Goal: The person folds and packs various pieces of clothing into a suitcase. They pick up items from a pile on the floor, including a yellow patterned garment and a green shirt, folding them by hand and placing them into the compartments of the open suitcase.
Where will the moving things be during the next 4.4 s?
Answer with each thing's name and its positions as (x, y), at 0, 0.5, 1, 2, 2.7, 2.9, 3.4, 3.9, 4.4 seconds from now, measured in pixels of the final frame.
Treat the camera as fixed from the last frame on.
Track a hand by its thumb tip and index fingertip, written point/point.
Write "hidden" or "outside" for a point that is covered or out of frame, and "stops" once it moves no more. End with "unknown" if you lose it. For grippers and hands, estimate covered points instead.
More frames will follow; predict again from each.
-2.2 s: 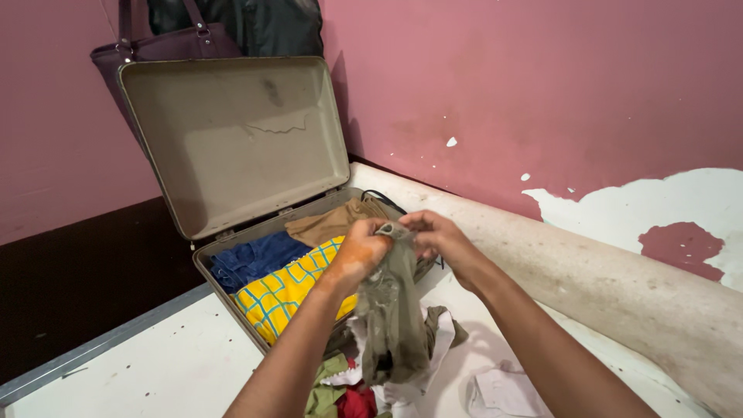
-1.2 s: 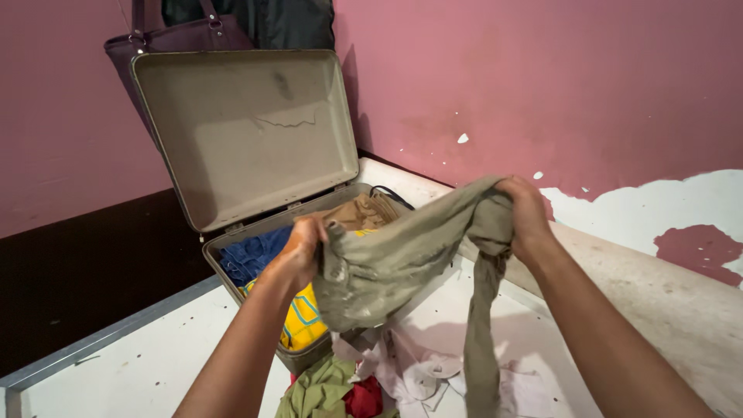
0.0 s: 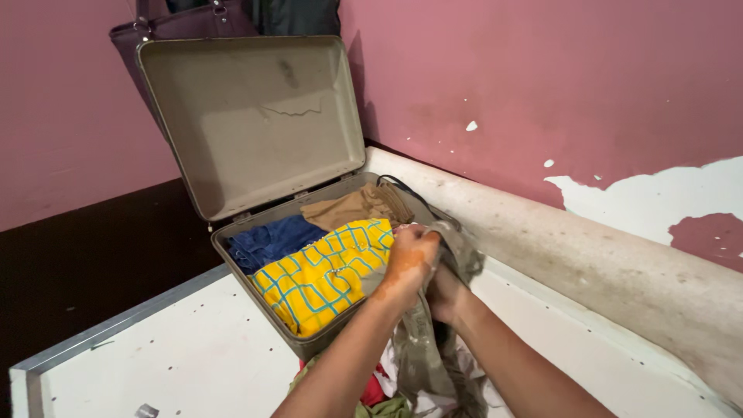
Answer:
olive green patterned pants: (432, 313) (458, 300) (459, 272) (472, 310) (485, 326) (483, 330) (477, 332) (476, 340) (452, 306)
left hand: (435, 235)/(438, 240) (457, 219)/(458, 234) (437, 222)/(418, 221) (466, 252)/(463, 253) (502, 286)/(492, 283) (500, 295)/(493, 286) (504, 301)/(493, 288) (503, 315)/(494, 315) (427, 259)/(415, 252)
right hand: (418, 251)/(397, 260) (436, 276)/(418, 273) (421, 228)/(412, 220) (440, 235)/(433, 226) (471, 266)/(484, 264) (471, 271)/(485, 271) (457, 262)/(464, 264) (410, 227)/(402, 229) (413, 247)/(399, 252)

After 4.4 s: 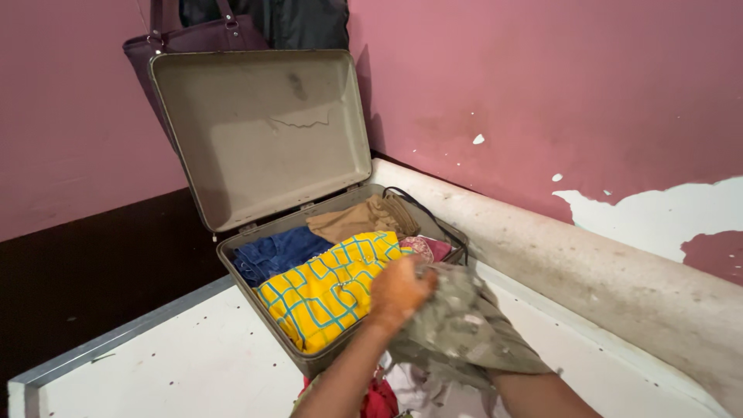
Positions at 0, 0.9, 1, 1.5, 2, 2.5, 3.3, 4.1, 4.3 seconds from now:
olive green patterned pants: (462, 325) (429, 310) (425, 308) (423, 307) (416, 292) (426, 282) (449, 298) (413, 300) (407, 298)
left hand: (437, 276)/(424, 267) (340, 245)/(336, 258) (331, 242)/(327, 257) (389, 294)/(388, 288) (365, 286)/(364, 279) (385, 278)/(372, 289) (395, 296)/(390, 289) (396, 261)/(387, 239) (389, 265)/(368, 255)
right hand: (422, 262)/(407, 267) (410, 295)/(398, 300) (420, 297)/(407, 301) (434, 264)/(419, 265) (475, 254)/(459, 253) (517, 225)/(531, 197) (497, 216)/(493, 213) (438, 244)/(436, 233) (438, 245)/(442, 239)

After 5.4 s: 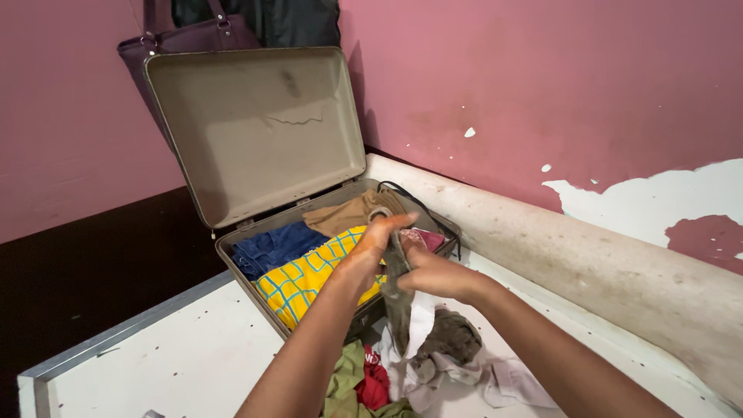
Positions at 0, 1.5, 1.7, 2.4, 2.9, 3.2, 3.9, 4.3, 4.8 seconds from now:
olive green patterned pants: (409, 313) (406, 285) (418, 283) (403, 269) (382, 246) (410, 279) (408, 284) (406, 272) (414, 277)
left hand: (404, 229)/(404, 229) (343, 205)/(344, 196) (399, 235)/(398, 219) (337, 213)/(335, 202) (316, 217)/(314, 206) (385, 234)/(382, 226) (399, 231)/(384, 235) (388, 237)/(388, 235) (403, 225)/(417, 231)
right hand: (400, 286)/(395, 231) (434, 258)/(433, 257) (415, 237)/(413, 242) (421, 281)/(418, 250) (466, 256)/(462, 249) (432, 252)/(426, 253) (421, 241)/(414, 246) (419, 228)/(422, 225) (412, 211)/(415, 215)

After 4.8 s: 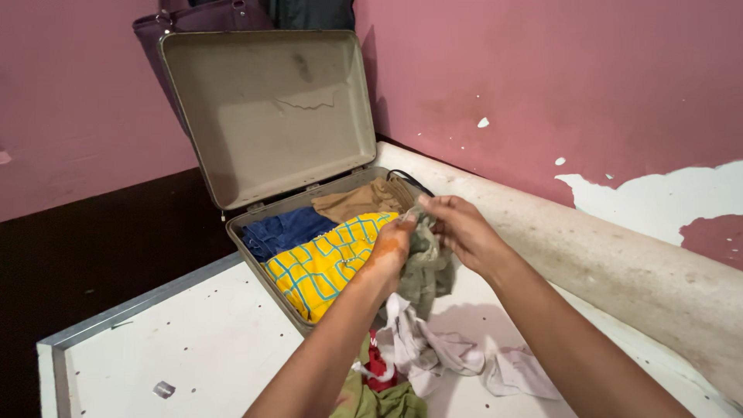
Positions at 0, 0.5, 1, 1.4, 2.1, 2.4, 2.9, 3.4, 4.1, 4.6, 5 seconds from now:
olive green patterned pants: (425, 267) (415, 282) (408, 286) (416, 280) (402, 241) (405, 250) (421, 273) (407, 275) (397, 285) (414, 275) (414, 277)
left hand: (416, 215)/(429, 222) (397, 234)/(414, 242) (402, 230)/(409, 242) (401, 247)/(417, 253) (392, 230)/(384, 225) (398, 230)/(388, 224) (385, 221)/(379, 225) (334, 205)/(316, 183) (401, 220)/(409, 201) (401, 213)/(395, 215) (379, 207)/(378, 203)
right hand: (426, 201)/(429, 205) (441, 245)/(441, 231) (417, 276)/(427, 262) (420, 241)/(419, 238) (472, 183)/(457, 186) (507, 189)/(481, 183) (508, 180)/(501, 173) (551, 178)/(547, 168) (417, 221)/(405, 195) (428, 186)/(435, 186) (422, 185)/(430, 185)

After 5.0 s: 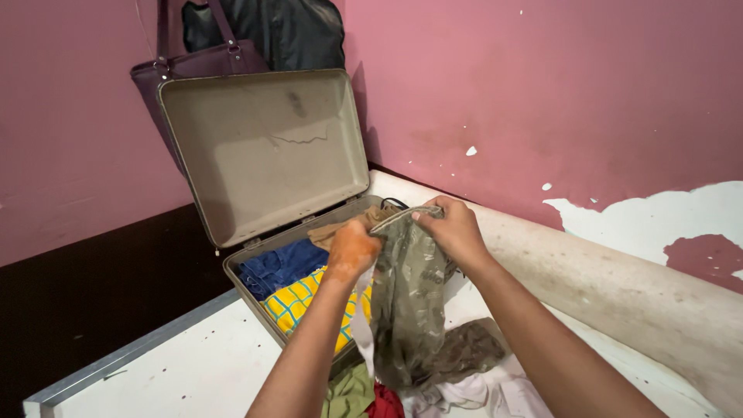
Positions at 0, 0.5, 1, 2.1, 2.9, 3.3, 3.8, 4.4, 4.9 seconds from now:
olive green patterned pants: (412, 308) (402, 304) (403, 300) (427, 259) (422, 221) (426, 247) (426, 250) (386, 235) (379, 268)
left hand: (374, 238)/(373, 234) (351, 225)/(351, 218) (373, 232)/(373, 216) (422, 267)/(410, 237) (362, 238)/(362, 239) (391, 254)/(390, 237) (388, 264)/(379, 250) (327, 222)/(320, 217) (368, 190)/(378, 182)
right hand: (415, 217)/(423, 216) (397, 222)/(399, 216) (403, 221)/(400, 215) (406, 178)/(420, 166) (463, 127)/(479, 119) (495, 135)/(513, 131) (493, 150)/(506, 144) (474, 176)/(468, 167) (439, 247)/(417, 247)

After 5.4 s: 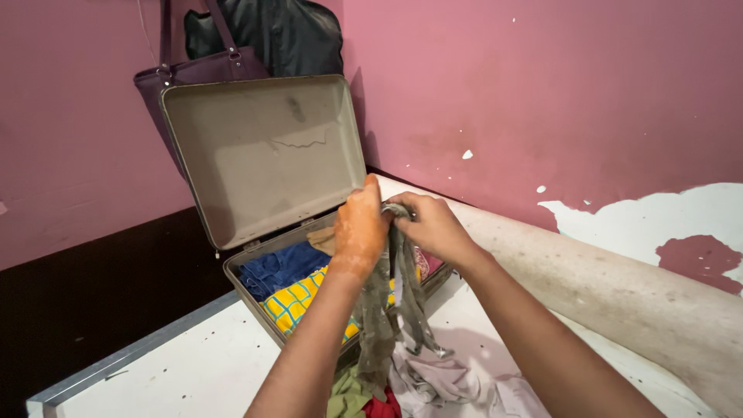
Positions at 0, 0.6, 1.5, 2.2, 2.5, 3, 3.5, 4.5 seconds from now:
olive green patterned pants: (389, 284) (384, 287) (397, 280) (386, 276) (421, 278) (384, 260) (388, 264) (382, 265)
left hand: (387, 212)/(374, 190) (385, 202)/(376, 206) (377, 234)/(363, 226) (335, 186)/(373, 201) (382, 228)/(400, 224) (374, 196)/(381, 199) (358, 202)/(362, 216) (349, 237)/(329, 199)
right hand: (399, 222)/(387, 204) (401, 216)/(390, 207) (424, 190)/(416, 189) (441, 187)/(426, 191) (460, 189)/(445, 184) (422, 198)/(398, 213) (420, 209)/(407, 220) (405, 231)/(398, 215)

